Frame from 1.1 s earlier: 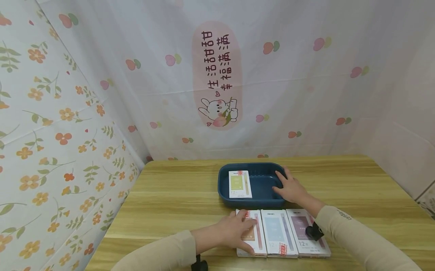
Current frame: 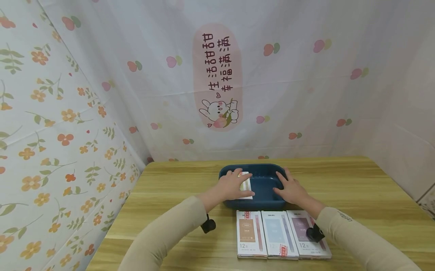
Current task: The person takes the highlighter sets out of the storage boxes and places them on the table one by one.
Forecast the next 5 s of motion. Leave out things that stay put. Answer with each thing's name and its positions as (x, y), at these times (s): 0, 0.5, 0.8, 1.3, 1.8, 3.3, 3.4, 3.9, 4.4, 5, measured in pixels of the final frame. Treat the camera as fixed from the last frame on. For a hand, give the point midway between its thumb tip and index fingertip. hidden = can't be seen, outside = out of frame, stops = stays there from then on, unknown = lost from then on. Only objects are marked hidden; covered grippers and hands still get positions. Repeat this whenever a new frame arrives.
white and lime-green highlighter box: (241, 185) (241, 185) (241, 185) (241, 185) (240, 185) (241, 184) (241, 184) (240, 179) (231, 181) (224, 191)
left hand: (256, 185) (255, 184) (256, 186) (256, 186) (256, 186) (257, 186) (257, 186) (256, 182) (247, 182) (238, 195)

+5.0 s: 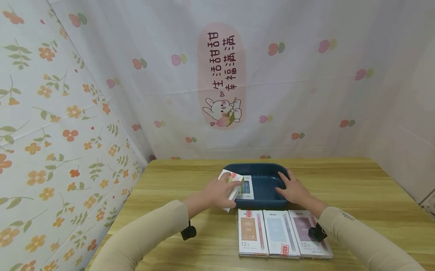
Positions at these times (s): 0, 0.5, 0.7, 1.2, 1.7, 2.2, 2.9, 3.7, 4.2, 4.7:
white and lime-green highlighter box: (227, 190) (219, 199) (217, 202) (210, 209) (205, 222) (209, 226) (214, 227) (220, 228) (223, 230) (224, 230)
left hand: (241, 194) (234, 203) (233, 206) (223, 211) (219, 223) (224, 227) (230, 229) (235, 234) (238, 235) (240, 236)

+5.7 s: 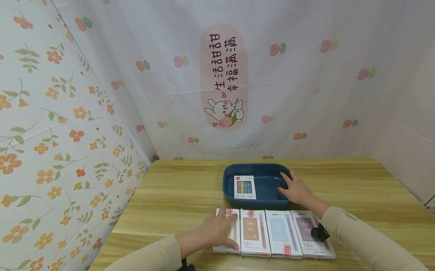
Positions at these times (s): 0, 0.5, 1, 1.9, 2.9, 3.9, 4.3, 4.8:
left hand: (241, 233) (235, 219) (240, 199) (258, 184) (257, 190) (263, 193) stops

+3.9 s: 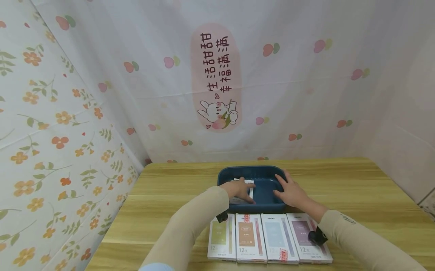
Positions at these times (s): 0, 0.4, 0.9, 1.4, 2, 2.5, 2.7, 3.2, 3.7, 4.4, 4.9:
small white box with multicolored pen picture: (241, 191) (241, 191) (242, 190) (241, 189) (241, 187) (239, 183) (236, 182) (226, 179) (210, 182) (194, 205) (191, 223)
left hand: (258, 196) (257, 195) (256, 194) (256, 194) (255, 189) (254, 183) (252, 181) (242, 178) (225, 179) (209, 200) (206, 218)
right hand: (278, 184) (278, 184) (279, 184) (279, 184) (279, 185) (278, 184) (279, 184) (278, 183) (279, 181) (287, 180) (291, 179)

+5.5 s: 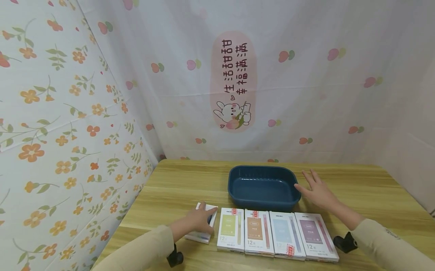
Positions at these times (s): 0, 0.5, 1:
right hand: (302, 179) (305, 182) (318, 192)

